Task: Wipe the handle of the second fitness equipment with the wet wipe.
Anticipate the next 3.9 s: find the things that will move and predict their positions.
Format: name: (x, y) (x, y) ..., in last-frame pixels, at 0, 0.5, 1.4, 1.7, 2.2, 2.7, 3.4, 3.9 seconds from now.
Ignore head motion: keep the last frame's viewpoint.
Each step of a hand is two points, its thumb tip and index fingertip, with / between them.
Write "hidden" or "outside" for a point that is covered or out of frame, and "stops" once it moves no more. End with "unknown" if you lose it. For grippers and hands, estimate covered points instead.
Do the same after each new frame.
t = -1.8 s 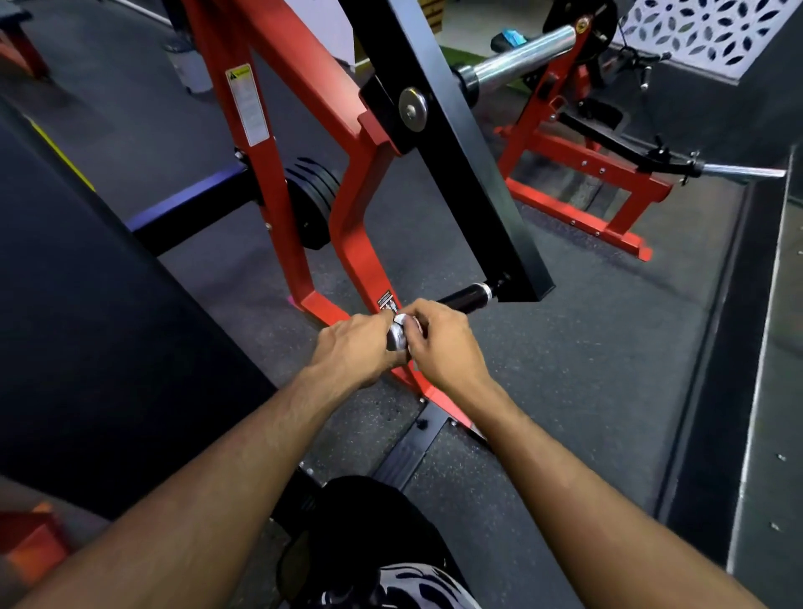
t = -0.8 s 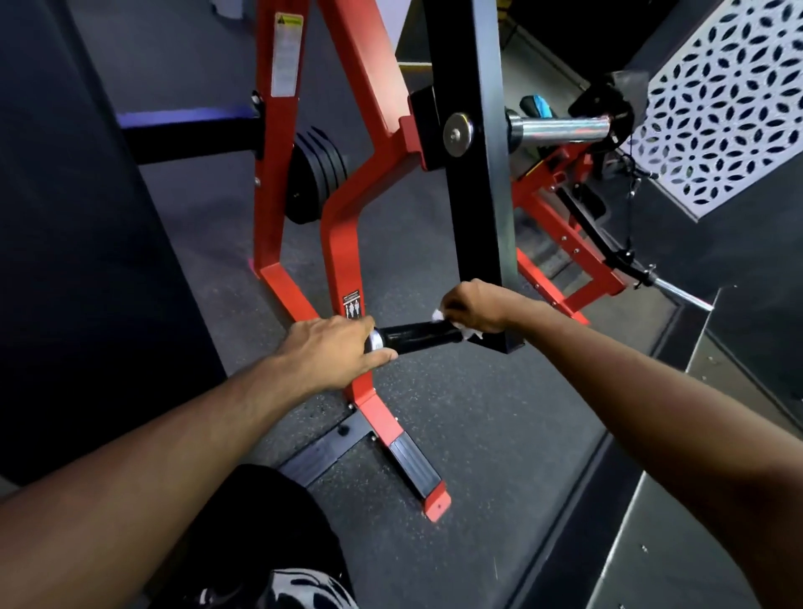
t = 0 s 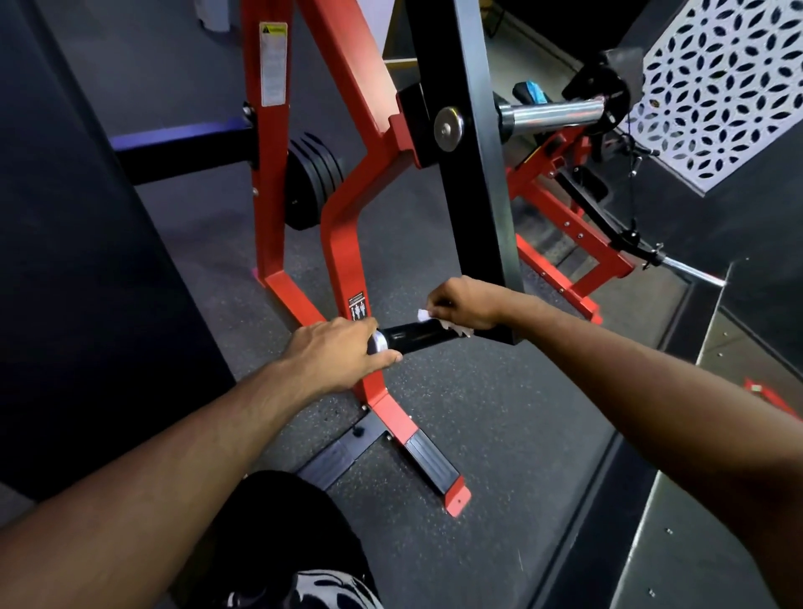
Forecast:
white wet wipe: (444, 323) (415, 317) (394, 343) (461, 360) (449, 344) (453, 342) (456, 341) (447, 346)
left hand: (402, 353)/(370, 341) (402, 354)/(364, 343) (401, 352)/(366, 341) (409, 352)/(370, 335) (444, 321)/(422, 324) (439, 317)/(417, 326) (442, 317)/(419, 326) (439, 311)/(418, 324)
right hand: (434, 312)/(443, 322) (429, 310)/(438, 322) (385, 319)/(390, 337) (466, 329)/(458, 331) (458, 337)/(461, 340) (457, 344)/(458, 340) (455, 341)/(464, 340) (449, 345)/(459, 344)

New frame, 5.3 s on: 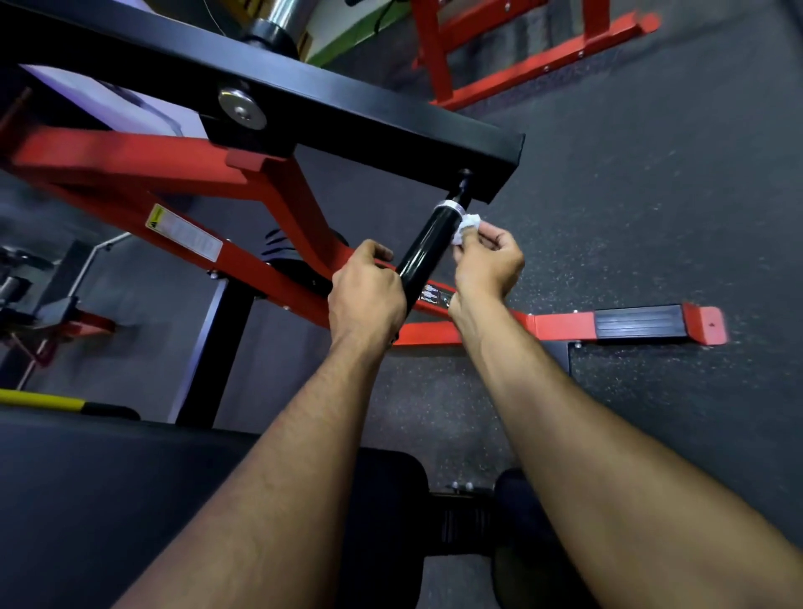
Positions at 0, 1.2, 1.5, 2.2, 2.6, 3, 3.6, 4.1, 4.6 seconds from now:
white wet wipe: (465, 227) (444, 262) (446, 258) (455, 244) (451, 249) (459, 239) (438, 272) (422, 308) (444, 241)
left hand: (378, 280)/(395, 256) (373, 279)/(388, 252) (372, 281)/(388, 254) (372, 278)/(387, 252) (373, 279)/(387, 254) (371, 281)/(384, 253) (369, 275)/(383, 248) (351, 277)/(359, 240) (347, 381)/(342, 357)
right hand: (465, 223)/(469, 226) (439, 265)/(442, 250) (443, 272)/(441, 247) (452, 256)/(453, 240) (437, 249)/(424, 229) (448, 245)/(445, 233) (421, 292)/(409, 276) (415, 321)/(415, 310) (451, 241)/(451, 250)

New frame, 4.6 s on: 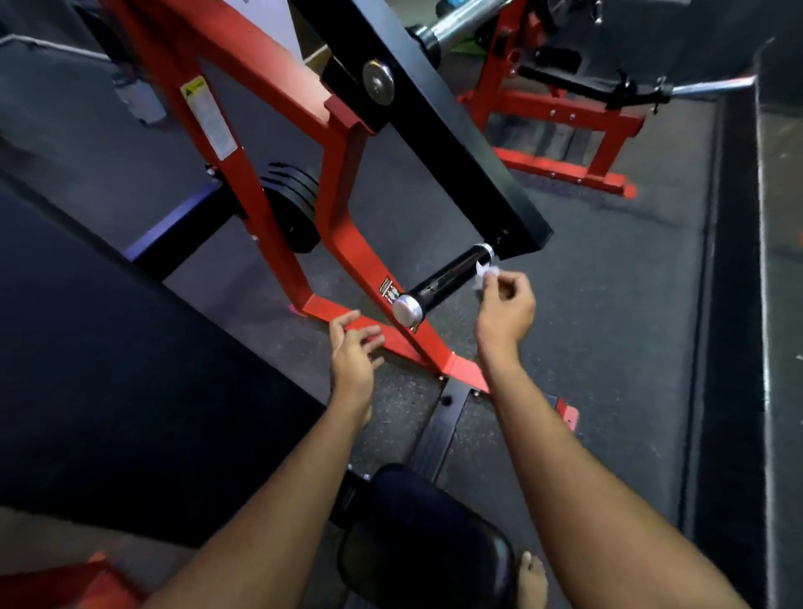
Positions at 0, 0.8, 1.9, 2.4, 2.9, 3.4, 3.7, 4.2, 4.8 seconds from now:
white wet wipe: (484, 275) (449, 271) hidden (464, 271) (470, 318) outside outside hidden hidden
left hand: (358, 335)/(362, 315) (402, 256)/(405, 245) (352, 278)/(361, 279) (380, 274)/(390, 274) (432, 332)/(426, 304) outside outside unknown
right hand: (488, 277)/(487, 284) (465, 274)/(454, 266) (379, 290)/(392, 311) (486, 270)/(455, 252) (477, 312)/(453, 303) outside outside unknown

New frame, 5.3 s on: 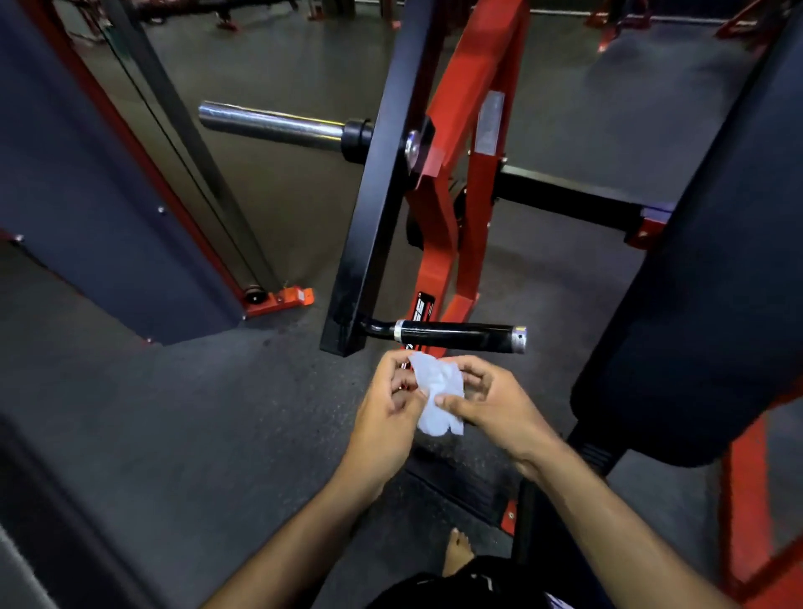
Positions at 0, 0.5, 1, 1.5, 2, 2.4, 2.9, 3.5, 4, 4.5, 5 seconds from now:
white wet wipe: (438, 393) (500, 287) (473, 341) (478, 347) (481, 338) (488, 338) (496, 347) (493, 342) (468, 335) (455, 345) (443, 342)
left hand: (421, 392)/(426, 364) (433, 371)/(436, 339) (410, 364)/(423, 306) (433, 362)/(429, 318) (428, 356)/(426, 320) (424, 355)/(424, 318) (425, 356)/(426, 318) (420, 356)/(425, 323) (416, 360)/(419, 312) (393, 352)/(396, 316) (387, 347)/(392, 310)
right hand: (436, 401)/(436, 370) (515, 301)/(512, 293) (503, 335)/(494, 334) (508, 342)/(490, 336) (500, 339)/(490, 340) (511, 336)/(507, 342) (525, 335)/(489, 331) (501, 343)/(494, 341) (471, 334)/(468, 330) (469, 348)/(460, 353) (453, 337)/(446, 339)

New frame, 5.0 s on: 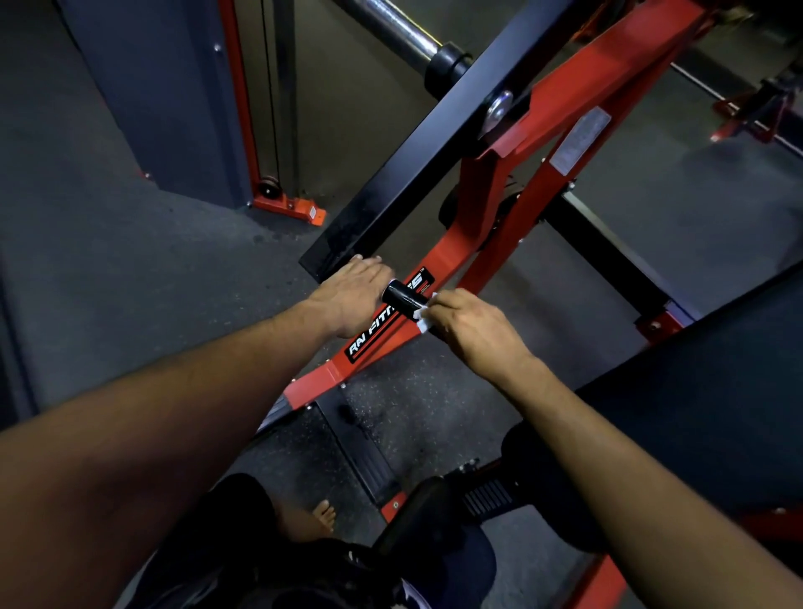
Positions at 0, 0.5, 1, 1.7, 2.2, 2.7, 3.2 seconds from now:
white wet wipe: (422, 319) (403, 306) (396, 303) (399, 320) (493, 349) (385, 294) (458, 337)
left hand: (366, 296)/(389, 263) (364, 291)/(391, 259) (362, 288)/(391, 258) (359, 288)/(389, 260) (372, 291)/(382, 291) (364, 291)/(389, 274) (368, 289)/(389, 271)
right hand: (434, 319)/(426, 318) (409, 305)/(412, 306) (406, 303)/(403, 305) (410, 313)/(401, 321) (501, 347)/(495, 347) (392, 292)/(397, 296) (471, 341)/(468, 358)

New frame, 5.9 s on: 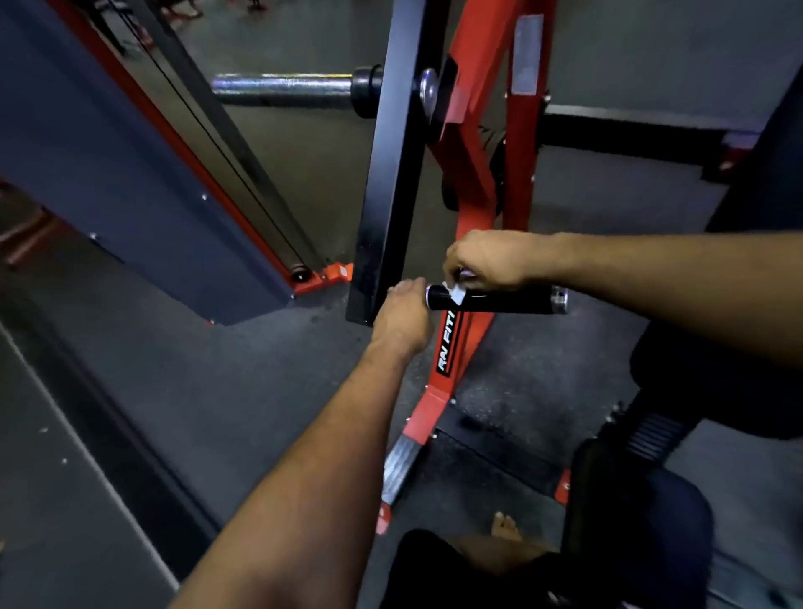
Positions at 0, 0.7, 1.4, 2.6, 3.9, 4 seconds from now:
white wet wipe: (457, 293) (436, 286) (546, 290) (502, 320) (504, 307) (542, 311)
left hand: (414, 309)/(425, 300) (417, 311)/(424, 294) (421, 315)/(428, 299) (466, 264)/(481, 261) (498, 268)/(516, 284) (496, 262)/(515, 280)
right hand: (468, 285)/(464, 290) (442, 283)/(435, 289) (548, 282)/(538, 287) (518, 311)/(515, 302) (500, 316)/(503, 312) (532, 320)/(536, 315)

